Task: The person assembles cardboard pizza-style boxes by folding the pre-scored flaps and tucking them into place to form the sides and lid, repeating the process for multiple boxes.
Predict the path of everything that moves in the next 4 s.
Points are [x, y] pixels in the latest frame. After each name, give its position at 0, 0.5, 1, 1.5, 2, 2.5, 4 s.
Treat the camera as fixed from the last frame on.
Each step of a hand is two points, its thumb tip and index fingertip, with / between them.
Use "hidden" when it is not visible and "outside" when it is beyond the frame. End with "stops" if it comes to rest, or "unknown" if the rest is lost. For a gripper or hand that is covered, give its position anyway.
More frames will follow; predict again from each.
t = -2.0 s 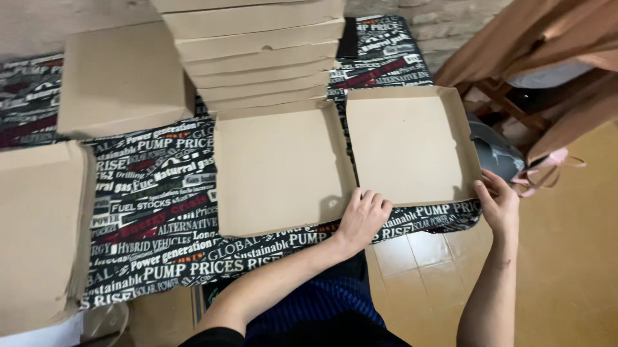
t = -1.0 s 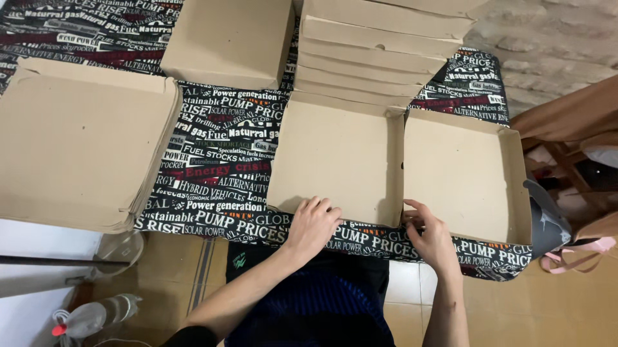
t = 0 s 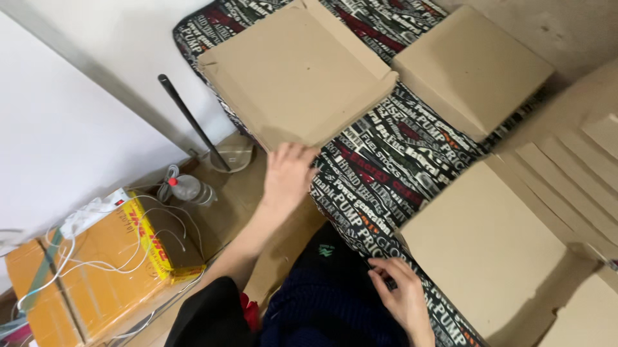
cardboard box lid folded from a flat blank: [297, 75] [297, 75] [300, 79] [304, 73] [306, 76] [301, 72] [401, 173]
left hand: [318, 170]/[319, 152] [310, 157]/[306, 152] [300, 147]/[304, 149] [306, 128]/[306, 133] [308, 137]/[307, 141] [297, 134]/[296, 138] [386, 258]/[381, 240]
right hand: [371, 272]/[368, 262] [373, 265]/[369, 263] [371, 263]/[368, 260] [365, 262]/[363, 247] [330, 175]/[335, 152] [312, 156]/[313, 147] [413, 256]/[413, 253]

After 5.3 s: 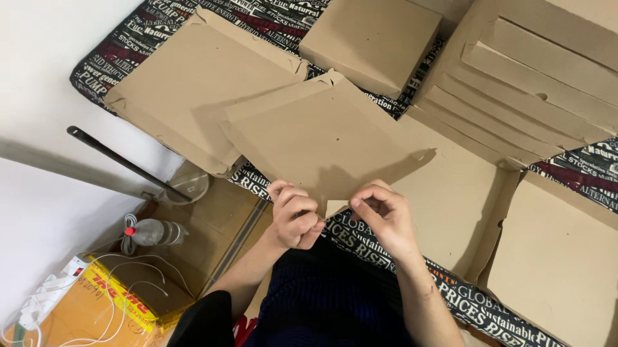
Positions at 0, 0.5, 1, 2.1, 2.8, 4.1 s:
cardboard box lid folded from a flat blank: [328, 143] [330, 141] [329, 137] [320, 112] [317, 121] [313, 119]
left hand: [322, 223]/[314, 222] [354, 221]/[336, 201] [337, 214]/[321, 215] [341, 189]/[341, 182] [311, 196]/[313, 191] [307, 190]/[299, 188]
right hand: [354, 201]/[351, 203] [349, 206]/[348, 208] [363, 198]/[366, 186] [346, 194]/[344, 183] [339, 187]/[339, 184] [324, 174]/[318, 175]

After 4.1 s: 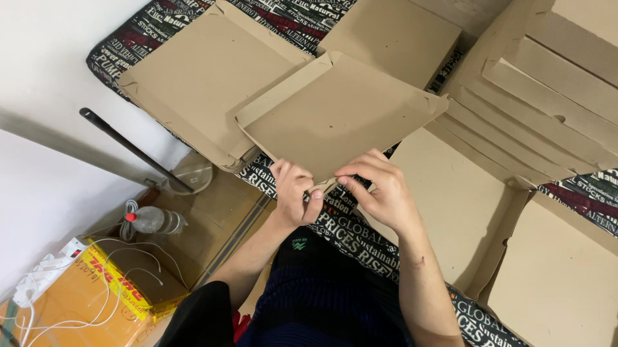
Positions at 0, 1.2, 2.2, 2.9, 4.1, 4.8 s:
cardboard box lid folded from a flat blank: [333, 121] [334, 126] [358, 121] [340, 131] [334, 130] [332, 132]
left hand: [321, 192]/[312, 189] [350, 203]/[334, 185] [322, 172]/[325, 171] [277, 150]/[278, 155] [340, 206]/[332, 184] [336, 202]/[329, 189]
right hand: [341, 178]/[335, 178] [344, 185]/[336, 186] [333, 181]/[329, 181] [410, 178]/[424, 157] [345, 188]/[343, 189] [343, 193]/[338, 195]

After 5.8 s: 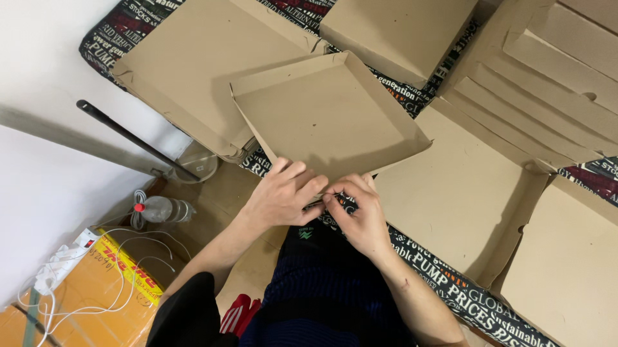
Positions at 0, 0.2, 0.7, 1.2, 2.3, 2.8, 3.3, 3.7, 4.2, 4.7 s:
cardboard box lid folded from a flat blank: [324, 121] [324, 120] [325, 120] [326, 119] [325, 114] [325, 118] [331, 117] [365, 96] [357, 96] [343, 101]
left hand: [326, 200]/[326, 179] [326, 202]/[334, 188] [322, 198]/[312, 200] [323, 206]/[309, 196] [316, 195]/[320, 196] [323, 195]/[312, 187] [316, 195]/[311, 196] [278, 164]/[277, 164] [273, 107]/[281, 101] [343, 190]/[328, 190]
right hand: [326, 197]/[325, 196] [327, 197]/[327, 197] [331, 192]/[326, 193] [343, 189]/[336, 189] [328, 193]/[324, 192] [331, 190]/[326, 187] [337, 193]/[336, 182] [478, 182]/[471, 157] [396, 175]/[390, 173] [356, 179]/[349, 175]

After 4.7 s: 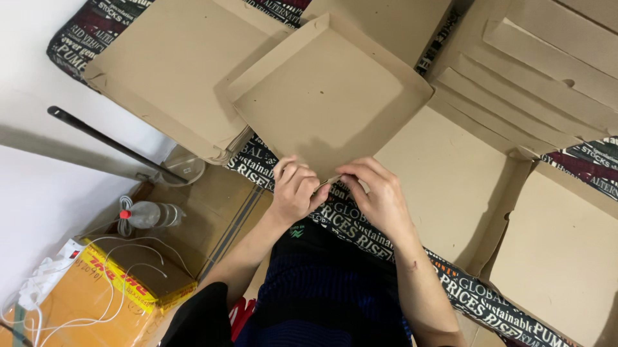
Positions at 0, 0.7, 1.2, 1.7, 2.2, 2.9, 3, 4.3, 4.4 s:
cardboard box lid folded from a flat blank: [326, 96] [325, 98] [327, 116] [404, 183] [507, 161] [451, 153] [448, 163] [423, 178] [422, 177]
left hand: [331, 186]/[316, 187] [342, 188]/[326, 178] [324, 203]/[311, 201] [260, 242]/[241, 209] [445, 74]/[437, 55] [417, 84]/[411, 53] [415, 97]/[412, 69] [390, 147]/[381, 103] [387, 145]/[378, 112]
right hand: [342, 176]/[335, 171] [339, 180]/[335, 173] [369, 177]/[375, 160] [449, 217]/[465, 219] [533, 223]/[557, 209] [497, 220]/[517, 207] [485, 228]/[501, 210] [457, 226]/[497, 217] [462, 220]/[492, 211]

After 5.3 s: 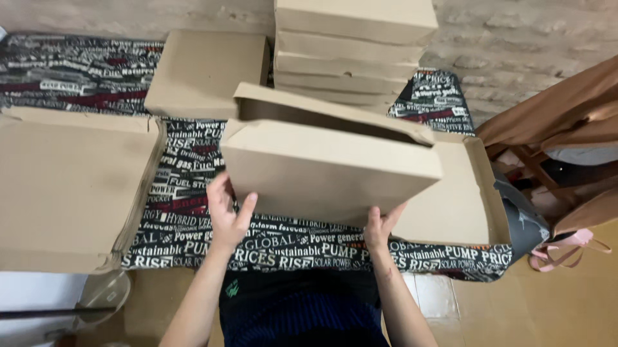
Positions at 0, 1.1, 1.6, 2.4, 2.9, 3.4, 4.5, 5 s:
cardboard box lid folded from a flat blank: [326, 178] [337, 188] [323, 190] [325, 263] [324, 195] [313, 190] stops
folded cardboard box tray: [333, 111] [343, 169] hidden [307, 203] [351, 163] [341, 167] [333, 161] [340, 159]
left hand: [255, 195]/[228, 172] [302, 164]/[279, 148] [275, 177]/[241, 156] [270, 285]/[217, 255] [302, 205]/[279, 173] [375, 226]/[390, 214] [403, 216]/[414, 203] [424, 221]/[425, 220]
right hand: [371, 208]/[404, 195] [428, 189]/[424, 158] [434, 187]/[431, 176] [448, 224]/[455, 211] [436, 194]/[439, 189] [436, 197]/[428, 174] [441, 192]/[429, 172] [442, 192]/[430, 170]

